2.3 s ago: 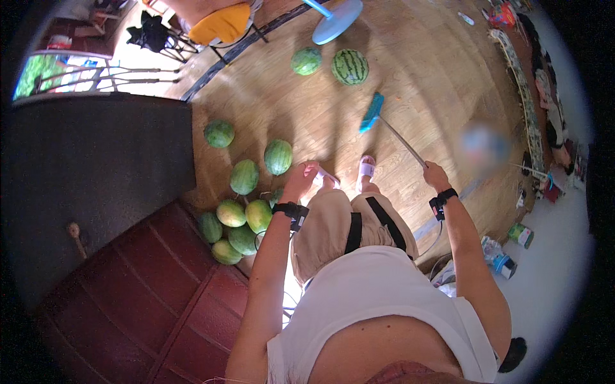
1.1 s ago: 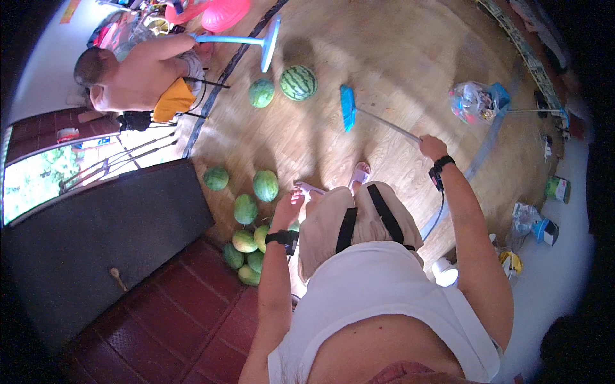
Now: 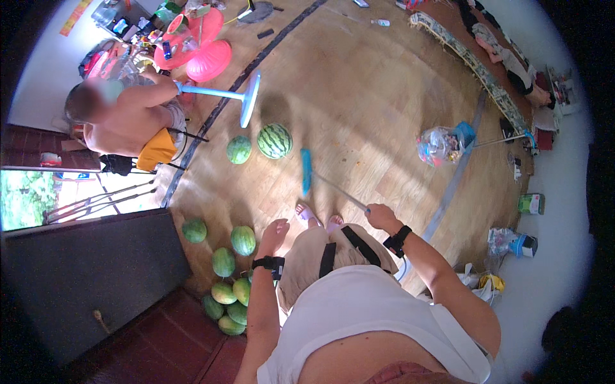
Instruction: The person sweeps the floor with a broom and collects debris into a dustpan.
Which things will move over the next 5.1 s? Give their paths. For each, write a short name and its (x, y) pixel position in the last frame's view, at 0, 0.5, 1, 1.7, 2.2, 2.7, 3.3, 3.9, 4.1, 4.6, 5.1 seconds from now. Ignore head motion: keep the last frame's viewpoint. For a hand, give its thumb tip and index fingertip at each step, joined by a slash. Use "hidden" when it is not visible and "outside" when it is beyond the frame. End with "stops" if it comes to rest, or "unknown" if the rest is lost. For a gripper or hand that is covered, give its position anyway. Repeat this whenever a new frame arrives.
blue broom with metal handle: (332, 184) (295, 193) (336, 154) (359, 147) (366, 168) (391, 141) (397, 145) (398, 156) (397, 143) (406, 152) (426, 199)
left hand: (288, 226)/(285, 222) (269, 225)/(267, 222) (275, 207)/(274, 204) (289, 208)/(287, 205) (328, 197)/(324, 194) (327, 207)/(323, 205) (334, 201)/(329, 199) (337, 205)/(332, 204) (338, 198)/(332, 196) (336, 200)/(331, 197) (352, 186)/(347, 184)
right hand: (367, 213)/(370, 213) (335, 204)/(336, 204) (366, 185)/(369, 186) (395, 169)/(396, 171) (406, 183)/(404, 183) (421, 158)/(418, 156) (432, 157)/(429, 156) (434, 173)/(432, 171) (432, 154)/(431, 154) (439, 191)/(441, 189) (434, 227)/(438, 229)

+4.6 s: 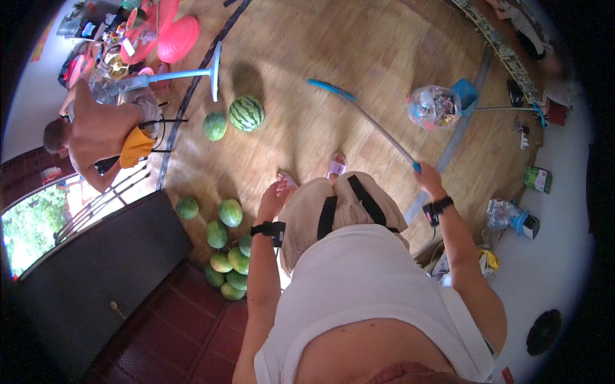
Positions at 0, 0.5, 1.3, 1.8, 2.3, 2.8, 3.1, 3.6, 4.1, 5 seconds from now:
blue broom with metal handle: (376, 124) (397, 181) (353, 120) (315, 135) (322, 104) (293, 104) (280, 89) (266, 67) (266, 65) (290, 102)
left hand: (287, 189)/(285, 184) (303, 173)/(300, 169) (290, 190)/(287, 185) (272, 198)/(270, 195) (258, 201)/(256, 198) (236, 178)/(236, 176) (233, 153)/(233, 151) (225, 116)/(225, 117) (235, 101)/(231, 100) (256, 108)/(249, 101)
right hand: (415, 170)/(419, 167) (404, 214)/(408, 217) (373, 149)/(371, 150) (364, 163)/(365, 164) (357, 128)/(357, 127) (337, 133)/(335, 129) (321, 113)/(319, 109) (305, 77)/(305, 77) (311, 77)/(305, 67) (317, 115)/(321, 107)

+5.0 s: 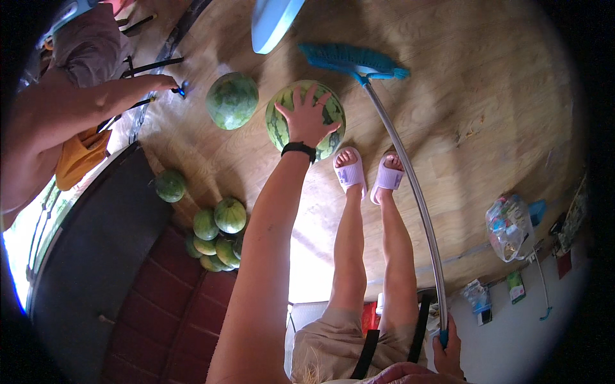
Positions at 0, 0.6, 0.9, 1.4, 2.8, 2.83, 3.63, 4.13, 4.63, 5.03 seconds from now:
blue broom with metal handle: (411, 175) (422, 174) (430, 166) (435, 167) (434, 147) (436, 147) (433, 148) (436, 137) (401, 157) (375, 164)
large striped watermelon: (305, 120) (279, 155) (258, 165) (251, 184) (250, 206) stops
plain green watermelon: (232, 101) (232, 101) (232, 101) (232, 101) (222, 108) (225, 104) (241, 131) (241, 136) (230, 152) (219, 162)
left hand: (337, 124)/(327, 96) (279, 170)/(256, 167) (288, 164)/(265, 144) (272, 201)/(239, 189) (255, 98)/(237, 76) (256, 97)/(239, 76) (263, 162)/(264, 149) (268, 143)/(267, 128) (250, 166)/(245, 149) (243, 178)/(232, 161)
right hand: (438, 341)/(452, 314) (446, 333)/(457, 310) (454, 330)/(464, 308) (452, 330)/(462, 309) (466, 313)/(465, 302) (465, 315)/(464, 303) (459, 317)/(462, 303) (471, 312)/(474, 307) (450, 324)/(450, 325) (451, 324)/(456, 325)

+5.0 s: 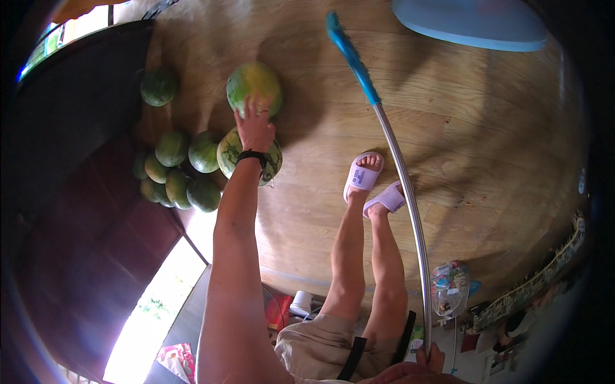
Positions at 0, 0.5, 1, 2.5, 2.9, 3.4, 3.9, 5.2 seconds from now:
blue broom with metal handle: (407, 188) (413, 176) (413, 165) (499, 217) (458, 264) (504, 267) (489, 319) (504, 310)
plain green watermelon: (255, 91) (235, 92) (220, 103) (228, 103) stops
left hand: (267, 124)/(268, 99) (242, 127)/(239, 101) (242, 129)/(220, 115) (336, 194)/(325, 181) (312, 277)/(309, 266) (339, 343)/(339, 329) (302, 346)/(301, 334) outside/(371, 380)
right hand: (422, 350)/(424, 353) (427, 341)/(428, 343) (427, 338)/(430, 340) (491, 332)/(491, 327) (459, 348)/(467, 335) (482, 323)/(490, 310) (455, 356)/(467, 344) (492, 338)/(492, 334)

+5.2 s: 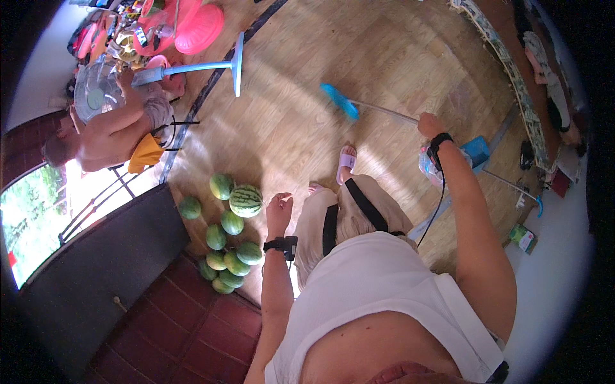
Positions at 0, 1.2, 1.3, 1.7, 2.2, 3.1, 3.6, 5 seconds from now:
blue broom with metal handle: (376, 108) (278, 101) (254, 116) (237, 123) (274, 79) (328, 46) (314, 82) (388, 129)
left hand: (291, 200)/(288, 196) (242, 175)/(242, 172) (240, 174)/(240, 172) (236, 184)/(236, 182) (238, 165)/(238, 164) (266, 141)/(265, 138) (258, 136)/(257, 134) (280, 113)/(280, 108)
right hand: (422, 121)/(423, 122) (321, 136)/(326, 134) (294, 137)/(298, 138) (268, 134)/(270, 135) (300, 108)/(303, 106) (354, 73)/(353, 70) (349, 106)/(345, 104) (377, 155)/(378, 163)

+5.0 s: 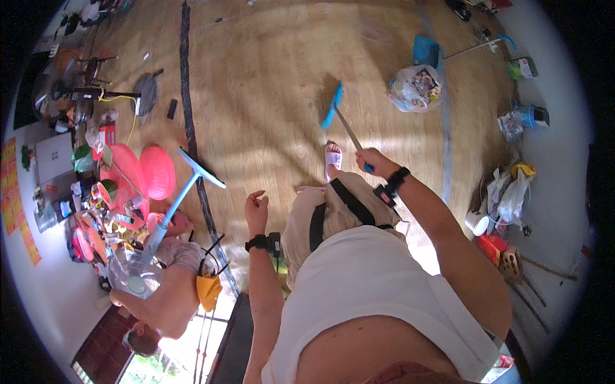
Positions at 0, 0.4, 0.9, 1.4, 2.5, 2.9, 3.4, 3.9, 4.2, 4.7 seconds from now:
blue broom with metal handle: (347, 127) (360, 108) (367, 122) (355, 106) (368, 178) (330, 138) (408, 240) (388, 241) (371, 205) (358, 199)
left hand: (266, 197)/(263, 193) (272, 182)/(268, 174) (264, 172)/(260, 167) (253, 163)/(253, 158) (254, 157)/(254, 147) (241, 163)/(239, 154) (272, 176)/(270, 167) (294, 183)/(292, 172) (307, 180)/(306, 170) (288, 162)/(288, 156)
right hand: (359, 154)/(364, 159) (386, 146)/(388, 150) (365, 151)/(367, 152) (372, 154)/(373, 160) (354, 211)/(358, 213) (333, 185)/(333, 186) (384, 269)/(385, 267) (357, 251)/(359, 253) (330, 225)/(333, 228) (338, 235)/(337, 231)

